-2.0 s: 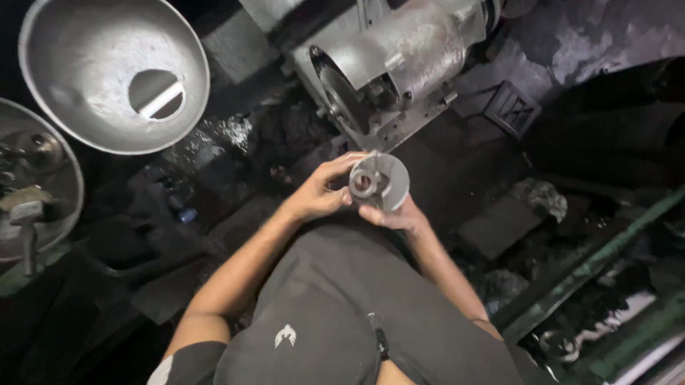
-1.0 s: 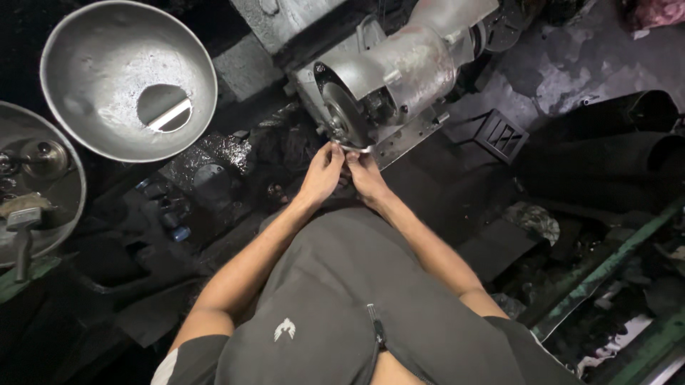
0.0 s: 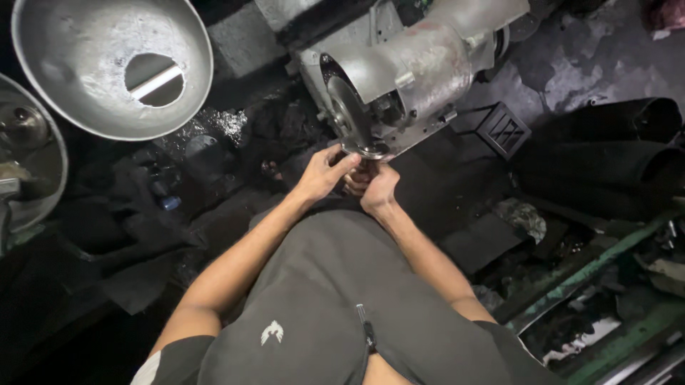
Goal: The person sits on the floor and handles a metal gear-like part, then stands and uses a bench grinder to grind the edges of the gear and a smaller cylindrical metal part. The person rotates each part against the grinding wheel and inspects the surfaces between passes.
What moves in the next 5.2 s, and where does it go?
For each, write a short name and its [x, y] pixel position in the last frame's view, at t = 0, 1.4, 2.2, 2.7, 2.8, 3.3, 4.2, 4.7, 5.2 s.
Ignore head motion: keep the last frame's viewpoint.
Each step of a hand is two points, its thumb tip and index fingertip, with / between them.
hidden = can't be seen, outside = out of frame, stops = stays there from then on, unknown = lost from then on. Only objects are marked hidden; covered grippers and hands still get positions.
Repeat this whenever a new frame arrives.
round metal crank disc with shaft: [369, 153] [366, 154] [347, 155] [372, 157] [357, 156] [324, 187] [363, 154] [368, 184] [384, 157]
left hand: [359, 155]/[362, 152] [361, 149]/[371, 153] [337, 154]/[354, 150] [360, 149]/[374, 149] [345, 153]/[364, 148] [302, 213]/[327, 160] [358, 165]/[369, 146] [355, 211]/[365, 170] [365, 160]/[373, 157]
right hand: [373, 144]/[360, 166] [381, 138]/[358, 152] [360, 143]/[333, 158] [384, 140]/[355, 147] [367, 139]/[339, 148] [336, 176]/[308, 171] [363, 156]/[353, 158] [371, 204]/[368, 176] [374, 172]/[383, 139]

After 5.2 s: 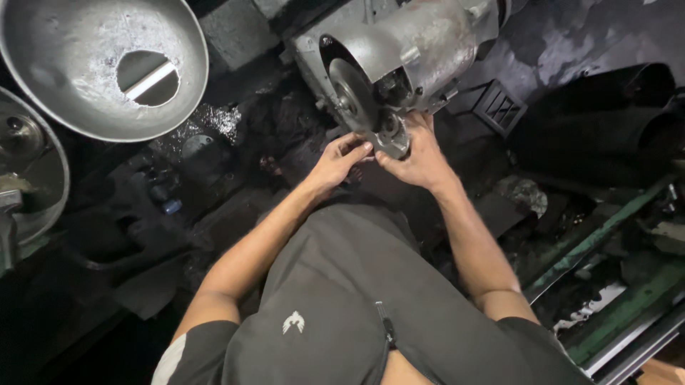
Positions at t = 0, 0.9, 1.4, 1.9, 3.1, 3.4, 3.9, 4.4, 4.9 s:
round metal crank disc with shaft: [390, 139] [383, 155] [372, 138] [397, 169] [372, 153] [378, 160] [363, 139] [382, 158] [377, 141]
left hand: [370, 144]/[377, 140] [365, 162]/[372, 146] [362, 134]/[373, 136] [374, 182]/[382, 153] [364, 155]/[372, 140] [366, 168]/[366, 147] [354, 123]/[371, 124] [375, 149]/[389, 137] [361, 141]/[382, 124]
right hand: [380, 155]/[387, 121] [396, 159]/[377, 145] [398, 129]/[367, 136] [410, 168]/[389, 147] [386, 156]/[360, 143] [399, 168]/[366, 152] [371, 138]/[342, 130] [370, 172]/[371, 146] [364, 154]/[373, 130]

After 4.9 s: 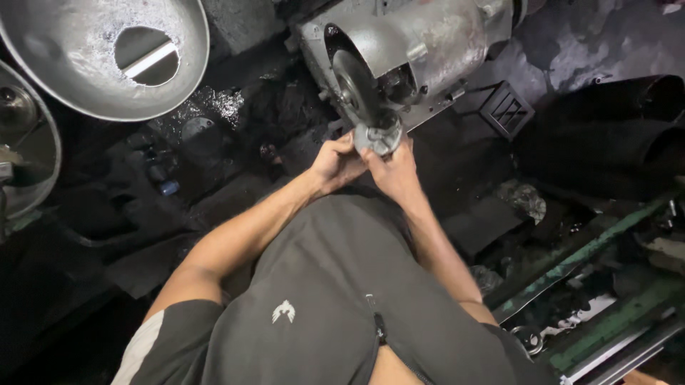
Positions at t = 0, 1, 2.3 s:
round metal crank disc with shaft: [377, 136] [377, 173] [371, 143]
left hand: [361, 135]/[384, 118] [368, 177]/[379, 154] [366, 151]/[372, 138]
right hand: [363, 149]/[374, 124] [416, 149]/[364, 163] [393, 135]/[353, 141]

